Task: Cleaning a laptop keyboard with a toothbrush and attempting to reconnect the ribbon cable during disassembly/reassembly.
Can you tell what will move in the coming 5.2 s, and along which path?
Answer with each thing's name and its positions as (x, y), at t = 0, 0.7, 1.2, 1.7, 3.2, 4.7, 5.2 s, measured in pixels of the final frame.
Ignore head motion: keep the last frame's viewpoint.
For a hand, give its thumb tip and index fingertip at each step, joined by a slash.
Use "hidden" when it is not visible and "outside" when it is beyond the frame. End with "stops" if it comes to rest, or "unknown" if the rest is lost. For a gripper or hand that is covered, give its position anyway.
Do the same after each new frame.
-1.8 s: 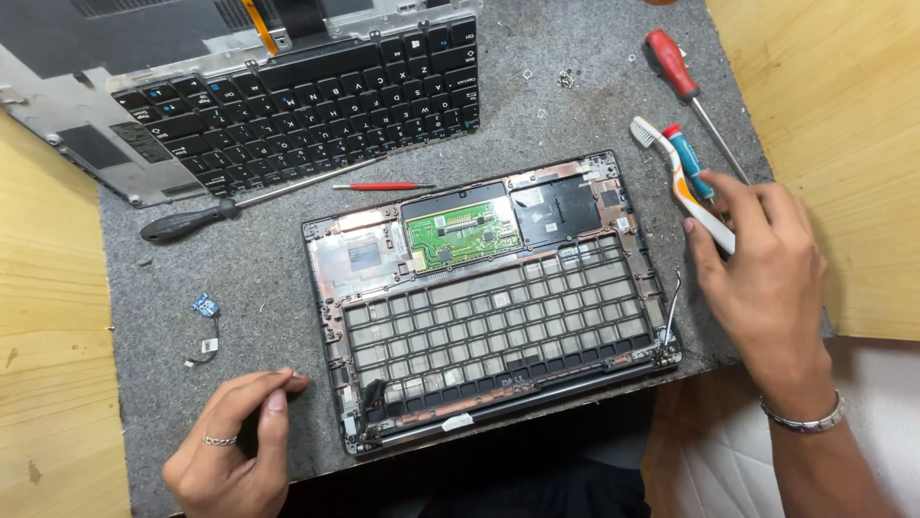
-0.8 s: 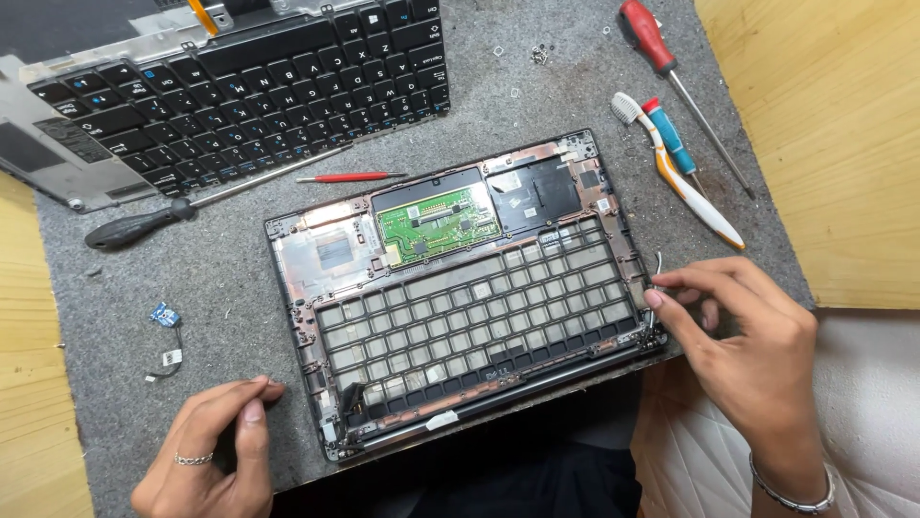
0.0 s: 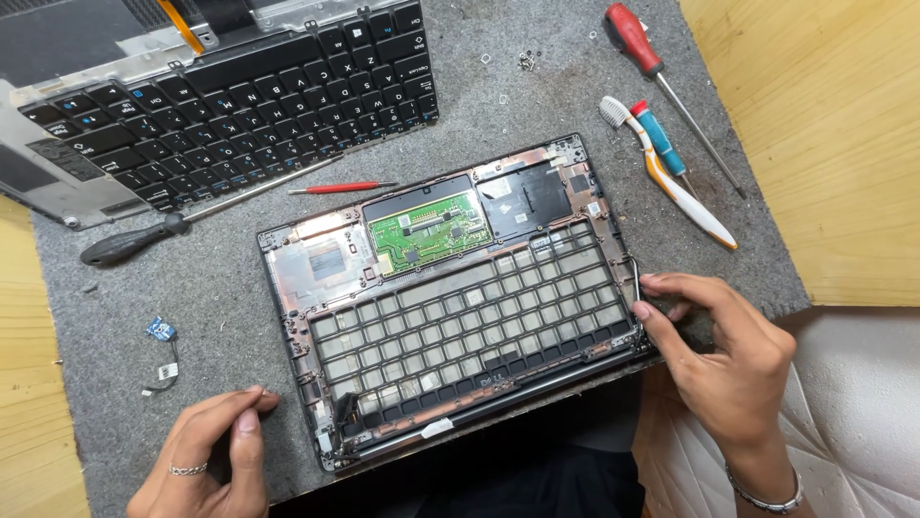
thin white and black laptop wire: (637, 289) (630, 291) (646, 300) (622, 313) (625, 314) (624, 285) (625, 282)
left hand: (238, 406)/(257, 393) (243, 403)/(262, 390) (242, 401)/(259, 387) (245, 403)/(260, 390) (242, 400)/(260, 388) (245, 402)/(256, 385) (261, 387)/(281, 374)
right hand: (639, 300)/(655, 285) (638, 312)/(640, 298) (639, 317)/(642, 310) (620, 315)/(624, 308) (625, 322)/(634, 319) (627, 285)/(642, 272) (632, 289)/(644, 281)

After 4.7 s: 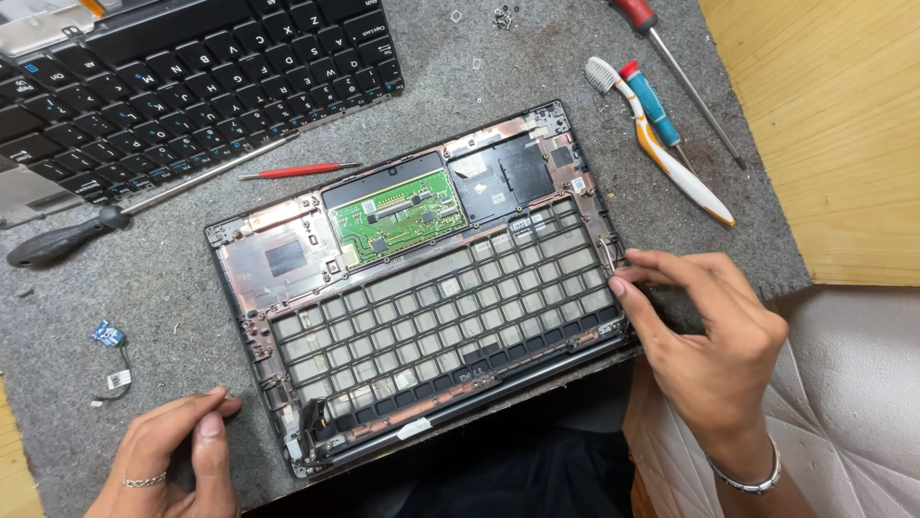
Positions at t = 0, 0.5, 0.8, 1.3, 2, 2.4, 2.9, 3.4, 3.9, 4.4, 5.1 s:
thin white and black laptop wire: (612, 269) (614, 264) (617, 263) (629, 255) (638, 252) (641, 261) (631, 263) (639, 264) (627, 269) (631, 276) (621, 282)
left hand: (204, 409)/(217, 390) (217, 396)/(240, 380) (510, 366)/(524, 319) (581, 292)/(614, 238) (591, 285)/(619, 235) (612, 279)/(627, 233) (572, 282)/(614, 230) (577, 285)/(616, 234) (582, 285)/(612, 231) (581, 281)/(616, 231) (314, 160)/(346, 117)
right hand: (616, 269)/(632, 255) (621, 273)/(634, 265) (625, 272)/(637, 267) (631, 269)/(637, 264) (639, 267)/(640, 263) (641, 269)/(638, 264) (634, 268)/(631, 260) (640, 280)/(632, 265) (628, 265)/(637, 251) (624, 264)/(628, 238) (620, 275)/(621, 260)

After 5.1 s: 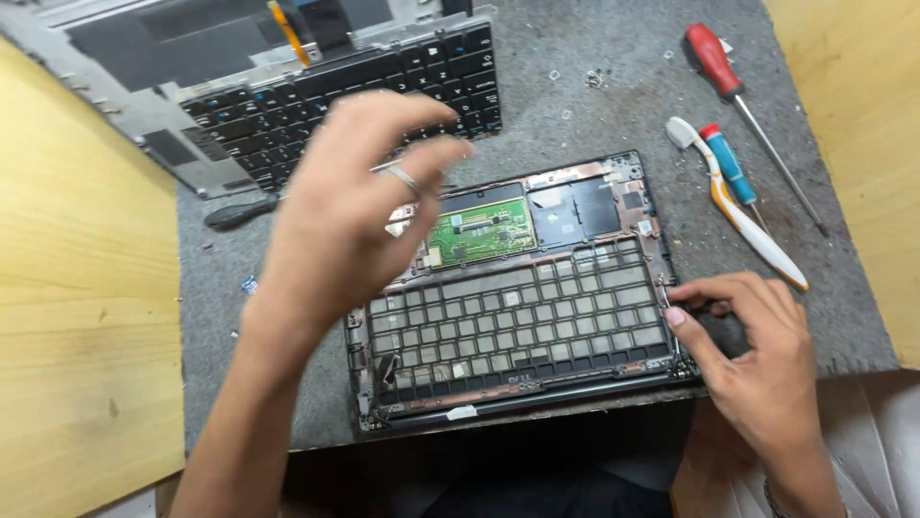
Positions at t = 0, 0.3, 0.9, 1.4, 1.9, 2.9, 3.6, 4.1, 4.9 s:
orange and white toothbrush: (726, 206) (726, 206) (726, 206) (726, 206) (726, 206) (726, 206) (731, 208) (759, 233) (597, 312)
black laptop keyboard: (349, 104) (352, 106) (374, 160) (538, 316) (576, 198) (517, 291) (502, 294) stops
left hand: (427, 170)/(456, 142) (286, 126)/(265, 50) (318, 156)/(307, 170) (447, 387)/(468, 356) (440, 265)/(431, 240) (287, 356)/(307, 350) (296, 341)/(317, 340) (383, 221)/(387, 222) (443, 242)/(437, 235)
right hand: (673, 313)/(676, 299) (671, 312)/(674, 303) (674, 316)/(679, 308) (695, 344)/(687, 297) (800, 303)/(730, 189) (478, 246)/(445, 232) (770, 250)/(796, 222) (770, 274)/(797, 259) (627, 332)/(603, 295)

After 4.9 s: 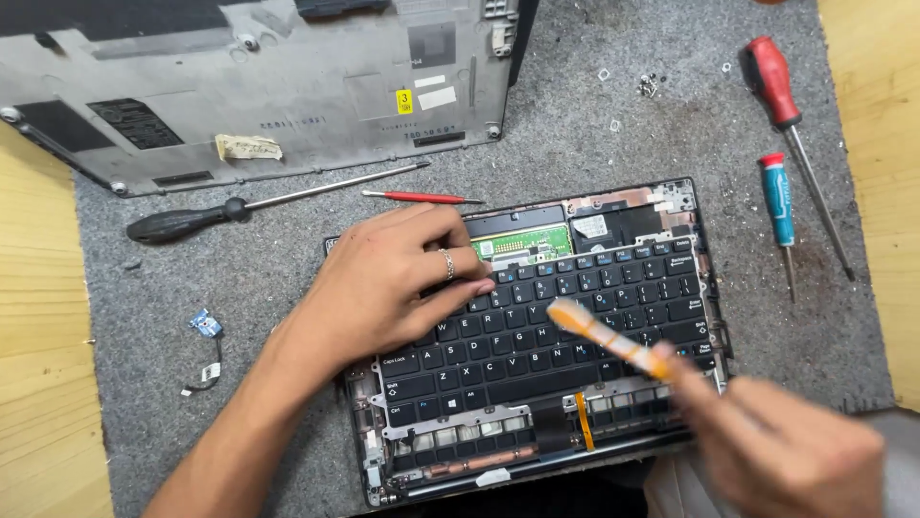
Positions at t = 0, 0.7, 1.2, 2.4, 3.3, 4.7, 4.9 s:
orange and white toothbrush: (654, 363) (726, 356) (640, 391) (576, 321) (519, 369) (285, 187) (395, 255)
black laptop keyboard: (539, 340) (539, 340) (539, 340) (539, 340) (539, 340) (539, 340) (559, 341)
left hand: (490, 284)/(479, 273) (494, 287)/(483, 276) (492, 286)/(471, 276) (470, 276)/(478, 277) (452, 253)/(476, 252) (351, 219)/(366, 233) (425, 285)/(376, 271)
right hand: (687, 387)/(669, 349) (746, 397)/(737, 343) (690, 471)/(674, 434) (614, 346)/(564, 309) (557, 391)/(519, 366) (586, 242)/(580, 196) (605, 296)/(589, 247)

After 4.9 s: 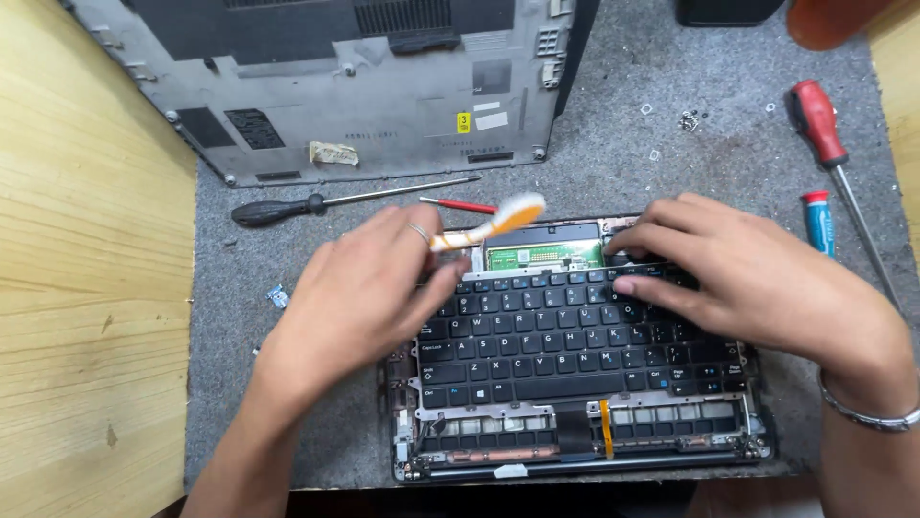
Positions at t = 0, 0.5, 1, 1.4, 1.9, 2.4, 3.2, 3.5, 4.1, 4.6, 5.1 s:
orange and white toothbrush: (438, 242) (457, 271) (287, 183) (210, 181) (532, 286) (533, 248) (529, 254) (573, 279) (564, 251) (521, 233) (594, 285)
black laptop keyboard: (578, 334) (588, 351) (558, 281) (513, 223) (525, 151) (539, 106) (574, 96) (582, 93) (577, 88) (609, 61) (617, 50)
left hand: (461, 267)/(421, 249) (493, 310)/(444, 293) (392, 210)/(334, 218) (275, 148)/(238, 180) (519, 299)/(539, 252) (506, 268)/(525, 267) (514, 280)/(518, 276) (538, 313)/(566, 277) (544, 285)/(557, 265) (500, 264)/(515, 251) (552, 316)/(574, 294)
right hand: (624, 295)/(613, 252) (627, 327)/(638, 296) (730, 196)/(682, 170) (739, 155)/(622, 147) (802, 153)/(690, 95) (852, 152)/(722, 88) (855, 147)/(728, 85) (864, 147)/(754, 85) (851, 152)/(765, 79) outside/(791, 72) outside/(810, 55)

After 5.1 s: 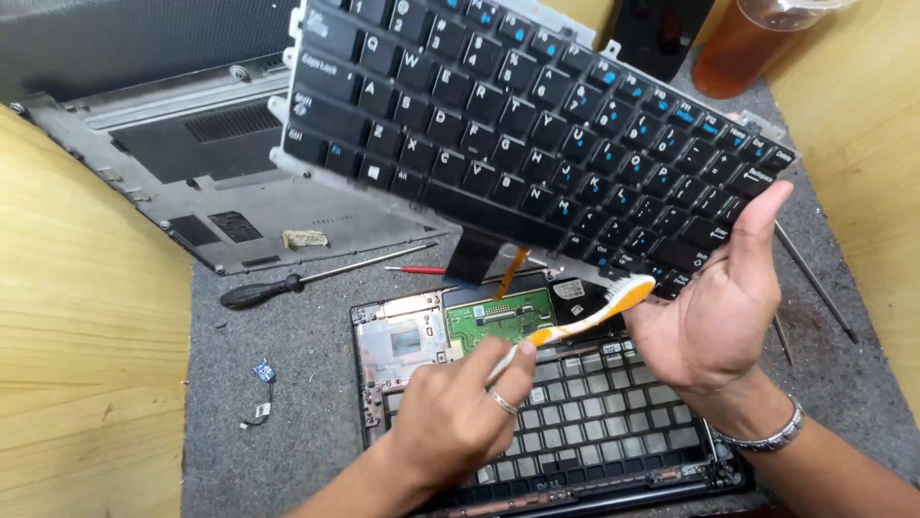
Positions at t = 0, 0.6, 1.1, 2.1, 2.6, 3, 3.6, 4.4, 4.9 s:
orange and white toothbrush: (542, 337) (473, 295) (425, 269) (394, 262) (490, 313) (444, 281) (485, 300) (491, 293) (253, 224)
black laptop keyboard: (529, 132) (534, 133) (549, 145) (582, 128) (600, 114) (592, 123) (562, 127) (545, 126) (541, 142)
left hand: (505, 370)/(525, 347) (459, 326)/(466, 310) (425, 298)/(418, 300) (390, 291)/(395, 284) (460, 347)/(474, 322) (414, 315)/(421, 297) (466, 327)/(474, 328) (469, 325)/(481, 315) (262, 250)/(239, 237)
right hand: (780, 183)/(679, 126) (789, 187)/(676, 125) (787, 193)/(674, 130) (812, 178)/(703, 117) (843, 174)/(760, 91) (833, 178)/(749, 93) (808, 181)/(695, 126) (803, 187)/(699, 135) (814, 169)/(687, 114)

